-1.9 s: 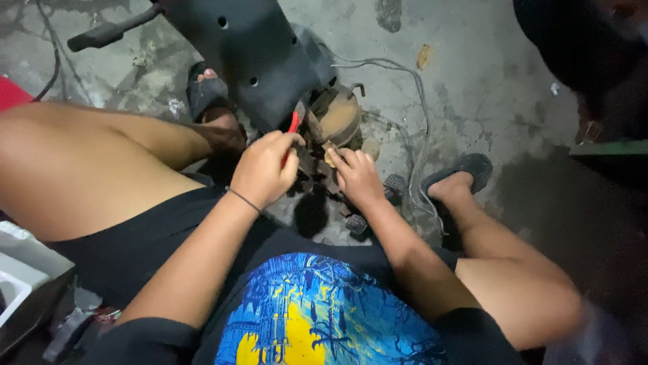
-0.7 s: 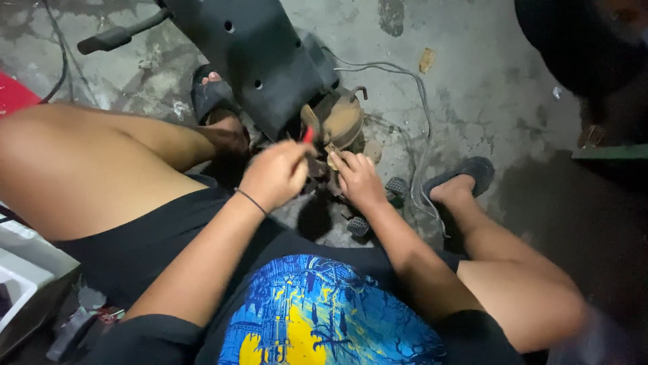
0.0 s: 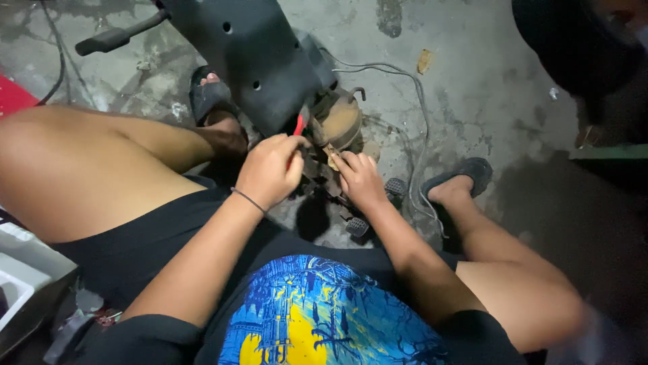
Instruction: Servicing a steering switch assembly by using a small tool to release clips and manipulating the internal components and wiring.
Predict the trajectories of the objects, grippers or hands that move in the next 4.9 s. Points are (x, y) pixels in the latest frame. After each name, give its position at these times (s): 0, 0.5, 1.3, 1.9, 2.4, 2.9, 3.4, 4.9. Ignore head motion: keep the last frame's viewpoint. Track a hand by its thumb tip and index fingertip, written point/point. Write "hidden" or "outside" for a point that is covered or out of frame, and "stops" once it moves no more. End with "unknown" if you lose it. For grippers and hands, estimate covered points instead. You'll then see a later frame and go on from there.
small red-handled brush: (299, 127) (296, 122) (305, 149) (299, 139) (308, 163) (312, 157) (299, 138) (317, 164)
left hand: (302, 160)/(309, 149) (299, 147)/(307, 135) (309, 158)/(313, 139) (306, 151)/(311, 129) (309, 165)/(315, 149) (313, 165)/(321, 145) (305, 150)/(309, 132) (311, 168)/(319, 150)

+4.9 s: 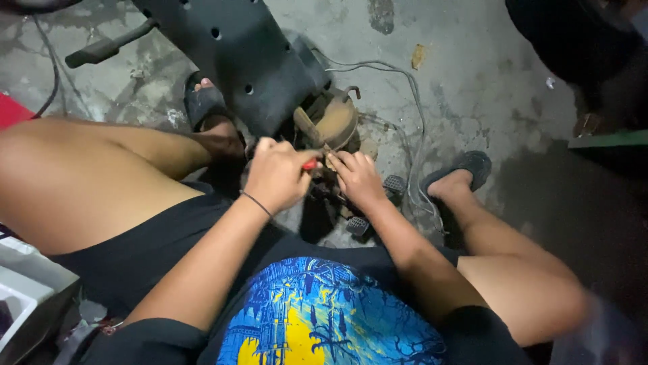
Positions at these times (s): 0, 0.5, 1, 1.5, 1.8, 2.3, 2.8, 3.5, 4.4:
small red-handled brush: (311, 164) (309, 150) (298, 153) (292, 148) (299, 159) (301, 158) (308, 160) (296, 154) (309, 158)
left hand: (305, 169)/(313, 151) (304, 166)/(312, 144) (292, 171)/(303, 148) (293, 167)/(299, 147) (297, 173)/(305, 153) (299, 172)/(307, 148) (303, 171)/(312, 154) (316, 160)/(312, 165) (331, 162)/(323, 163)
right hand: (338, 170)/(329, 154) (337, 171)/(331, 158) (340, 170)/(329, 153) (338, 173)/(328, 157) (340, 173)/(330, 156) (346, 178)/(334, 161) (346, 179)/(333, 163) (350, 179)/(337, 163) (352, 173)/(337, 160)

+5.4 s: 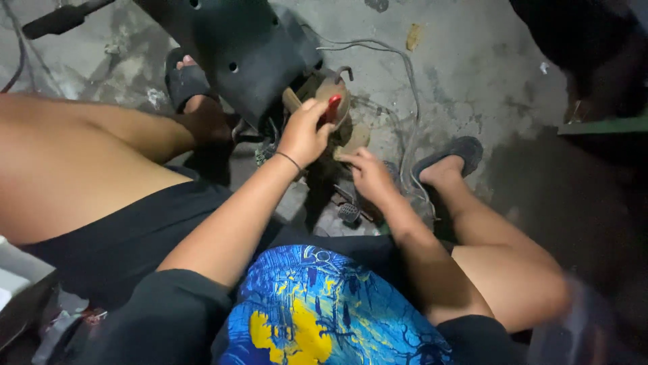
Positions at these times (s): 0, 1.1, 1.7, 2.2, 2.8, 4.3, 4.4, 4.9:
small red-handled brush: (332, 109) (325, 117) (311, 109) (321, 126) (316, 121) (300, 143) (297, 140) (291, 134)
folded tan sandpaper piece: (339, 154) (343, 149) (340, 149) (345, 143) (341, 152) (328, 164) (326, 165) (334, 157)
left hand: (332, 130)/(335, 112) (323, 135)/(329, 120) (322, 127)/(326, 119) (316, 143)/(326, 119) (313, 136)/(322, 114) (309, 146)/(310, 141) (304, 143)/(306, 138) (302, 141)/(302, 137)
right hand: (355, 167)/(342, 158) (352, 167)/(346, 152) (352, 166)/(343, 153) (356, 157)/(348, 149) (353, 178)/(348, 169) (338, 170)/(326, 158) (341, 170)/(329, 157) (351, 172)/(335, 153)

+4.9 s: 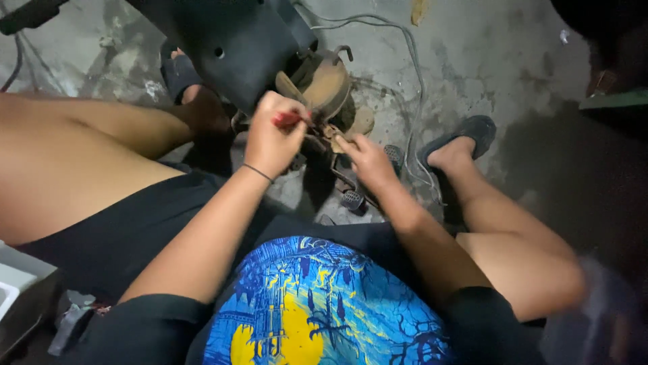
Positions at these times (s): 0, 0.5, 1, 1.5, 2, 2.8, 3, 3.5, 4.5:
small red-handled brush: (290, 120) (306, 128) (321, 115) (315, 117) (315, 119) (322, 111) (322, 107) (318, 114) (314, 136)
folded tan sandpaper piece: (338, 143) (351, 135) (351, 142) (339, 129) (353, 130) (346, 149) (337, 141) (349, 136) (355, 133)
left hand: (302, 127)/(301, 123) (306, 140)/(304, 138) (321, 134)/(307, 127) (322, 135)/(308, 124) (323, 133)/(307, 121) (327, 126)/(309, 120) (325, 124)/(307, 119) (326, 133)/(306, 120) (333, 137)/(320, 140)
right hand: (357, 158)/(340, 139) (361, 151)/(349, 137) (358, 153)/(348, 137) (352, 144)/(340, 130) (362, 141)/(352, 131) (354, 156)/(345, 149) (351, 156)/(336, 141) (357, 153)/(345, 141) (368, 149)/(357, 137)

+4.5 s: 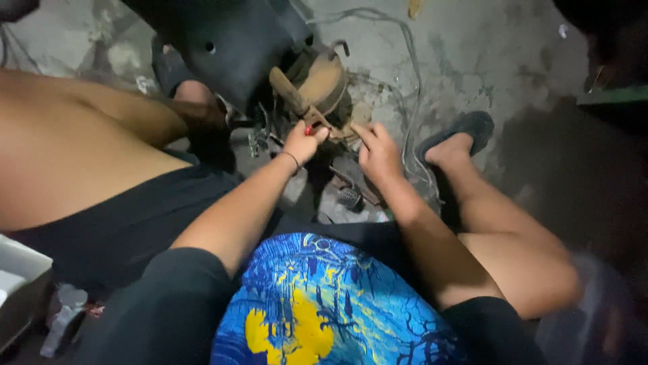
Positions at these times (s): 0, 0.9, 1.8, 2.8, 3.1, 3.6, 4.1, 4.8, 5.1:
small red-handled brush: (309, 131) (319, 148) hidden (318, 161) (323, 157) (327, 162) (314, 149) hidden hidden
folded tan sandpaper piece: (350, 128) (334, 139) (326, 137) (339, 133) (343, 130) (326, 140) (349, 126) (330, 135) (333, 130)
left hand: (328, 132)/(315, 135) (314, 113)/(315, 124) (314, 116)/(308, 128) (313, 116)/(315, 134) (314, 117)/(313, 133) (313, 119)/(315, 134) (315, 119)/(303, 118) (321, 117)/(306, 116) (322, 116)/(304, 111)
right hand: (363, 144)/(353, 132) (351, 150)/(335, 140) (347, 149)/(331, 128) (352, 151)/(340, 133) (355, 145)/(343, 132) (344, 150)/(331, 136) (357, 140)/(349, 132) (344, 145)/(336, 135) (348, 142)/(334, 130)

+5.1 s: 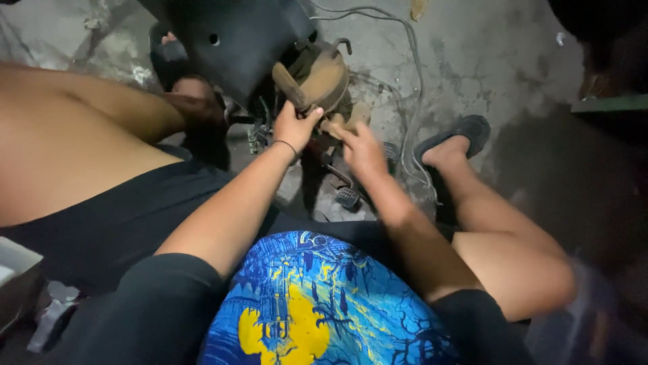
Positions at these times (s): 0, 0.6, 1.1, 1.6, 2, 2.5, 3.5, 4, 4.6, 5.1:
small red-handled brush: hidden (319, 133) (329, 142) (304, 167) (284, 187) stops
folded tan sandpaper piece: (333, 126) (340, 128) (337, 123) (343, 121) (338, 123) (338, 139) (341, 127) (340, 136) (334, 133) (329, 138)
left hand: (322, 111)/(304, 105) (322, 107)/(320, 124) (325, 112)/(326, 122) (325, 116)/(321, 121) (324, 116)/(323, 120) (324, 116)/(325, 121) (324, 115)/(318, 118) stops
right hand: (347, 138)/(334, 125) (352, 141)/(339, 124) (356, 138)/(344, 124) (353, 138)/(343, 127) (352, 139)/(340, 128) (349, 147)/(340, 137) (352, 140)/(342, 130) (350, 144)/(342, 137) (347, 148)/(334, 132) (345, 149)/(331, 135)

